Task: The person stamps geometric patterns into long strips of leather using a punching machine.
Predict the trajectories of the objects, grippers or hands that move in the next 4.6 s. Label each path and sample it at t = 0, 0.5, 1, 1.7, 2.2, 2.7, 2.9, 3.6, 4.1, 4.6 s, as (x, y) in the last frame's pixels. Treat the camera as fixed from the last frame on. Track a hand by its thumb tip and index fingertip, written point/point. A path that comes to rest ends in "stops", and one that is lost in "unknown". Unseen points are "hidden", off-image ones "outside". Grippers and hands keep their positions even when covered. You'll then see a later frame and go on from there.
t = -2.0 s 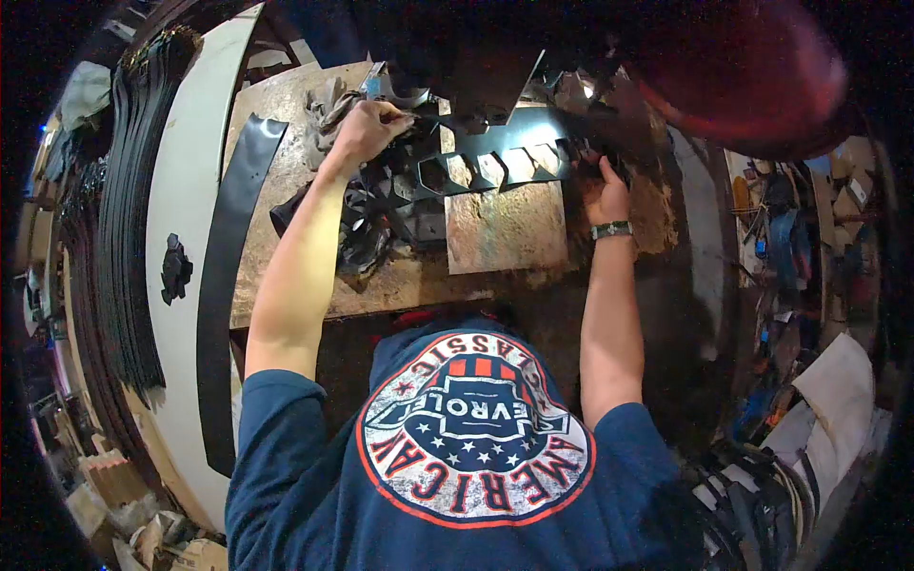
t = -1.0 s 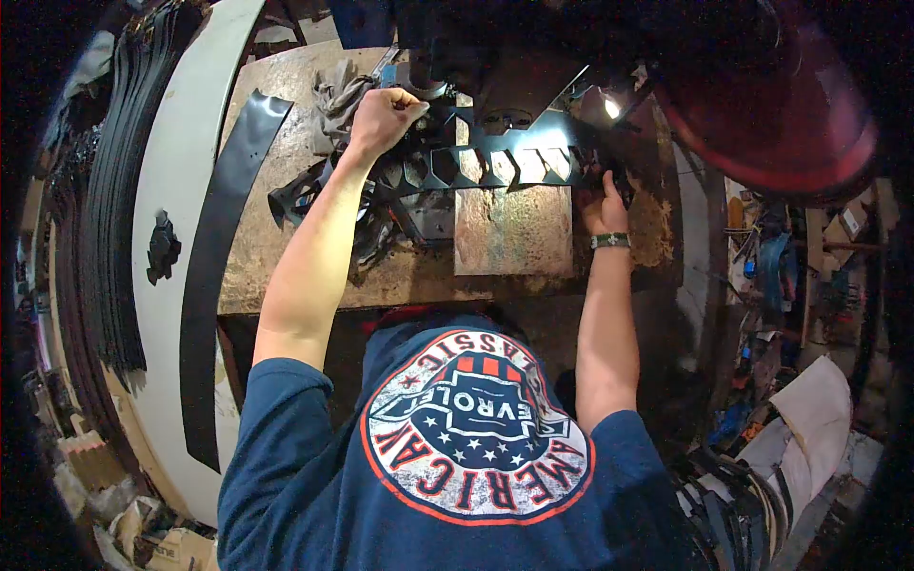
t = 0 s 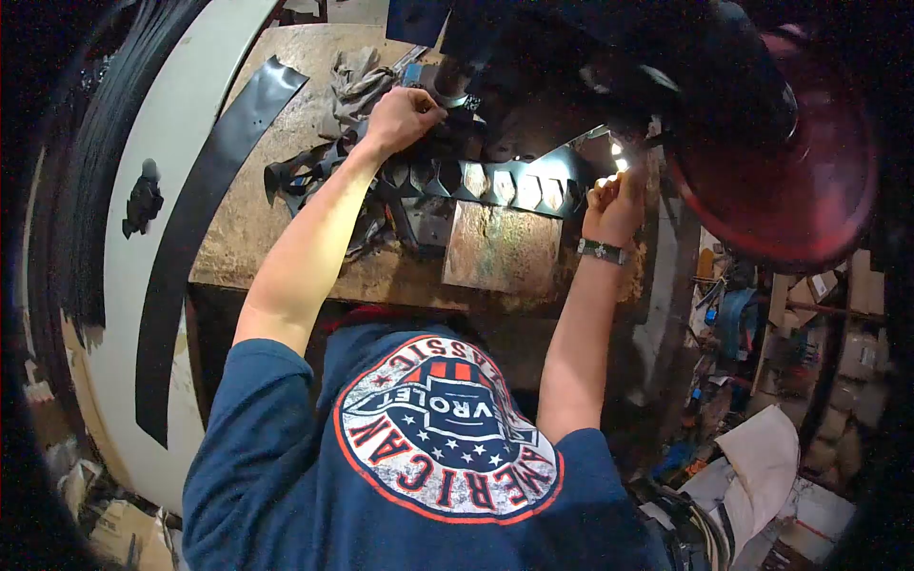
black leather strip with punched cutouts: (460, 178) (465, 228) (491, 220) (500, 228) (487, 224) (474, 205) (486, 182) (456, 172) (463, 167) (485, 166)
small black leather cutout: hidden hidden (480, 112) (120, 209) hidden hidden hidden hidden hidden hidden
left hand: (443, 115)/(435, 112) (418, 197)/(406, 183) (505, 144)/(490, 123) (157, 170)/(143, 177) (439, 205)/(416, 184) (444, 167)/(422, 167) (451, 137)/(433, 130) (438, 112)/(428, 108) stops
right hand: (635, 172)/(619, 173) (588, 221)/(586, 232) (578, 207)/(562, 204) (609, 207)/(597, 203) (606, 207)/(592, 198) (604, 224)/(596, 219) (604, 221)/(597, 216) (597, 213)/(587, 206) (595, 211)/(587, 204) (612, 229)/(596, 230)

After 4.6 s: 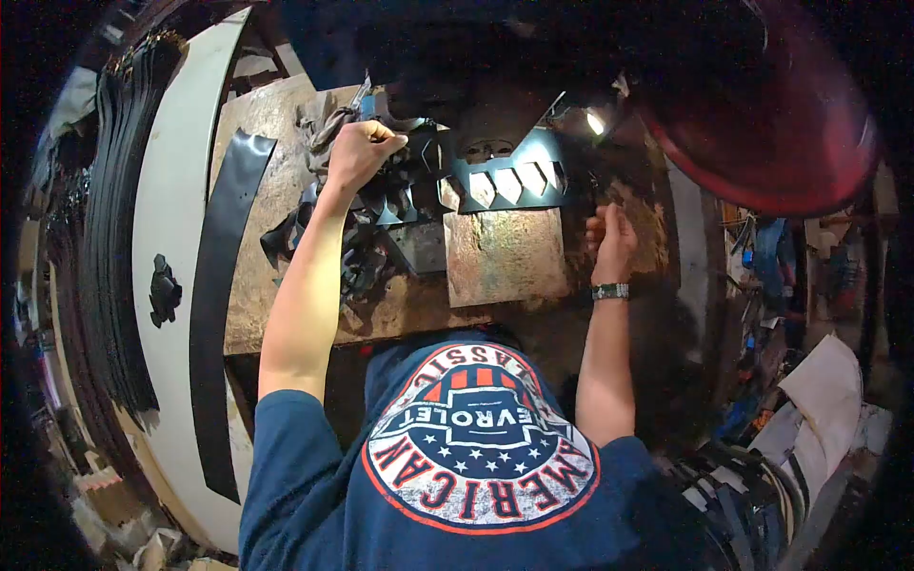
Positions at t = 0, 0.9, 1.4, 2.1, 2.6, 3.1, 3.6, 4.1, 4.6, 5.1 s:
black leather strip with punched cutouts: (463, 177) (470, 177) (468, 254) (495, 224) (515, 236) (469, 244) (477, 222) (468, 186) (457, 183) (458, 183)
small black leather cutout: hidden hidden hidden (435, 135) (150, 291) hidden hidden hidden hidden hidden
left hand: (401, 139)/(391, 143) (401, 144)/(391, 146) (439, 212)/(411, 180) (440, 161)/(430, 147) (156, 287)/(151, 288) (417, 260)/(381, 235) (422, 205)/(402, 213) (401, 148)/(388, 145) stops
right hand: (612, 204)/(597, 209) (608, 155)/(587, 170) (567, 201)/(584, 211) (584, 182)/(566, 179) (601, 179)/(592, 183) (592, 179)/(582, 178) (597, 191)/(589, 187) (589, 181)/(588, 178) (581, 175)/(578, 176) (589, 182)/(578, 183)

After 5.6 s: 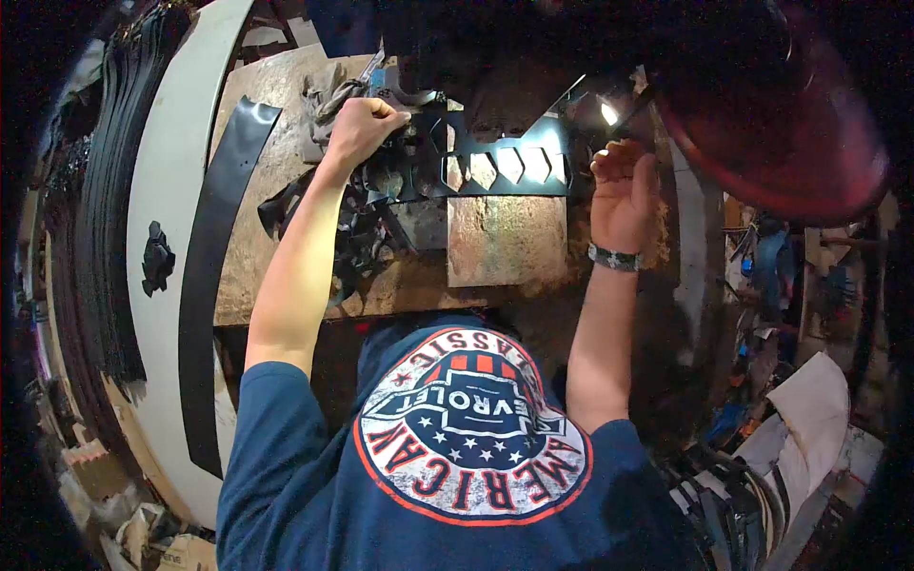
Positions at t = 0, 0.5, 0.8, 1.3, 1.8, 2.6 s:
black leather strip with punched cutouts: (466, 161) (460, 161) (461, 203) (500, 227) (518, 221) (494, 253)
left hand: (406, 116)/(394, 119) (406, 120)/(394, 123) (405, 183)/(391, 182) (490, 239)/(466, 205) (498, 235)/(484, 216) (448, 238)/(437, 225)
right hand: (655, 162)/(629, 145) (629, 142)/(603, 148) (570, 159)/(591, 170) (583, 205)/(576, 212) (581, 237)/(566, 224) (601, 231)/(586, 221)

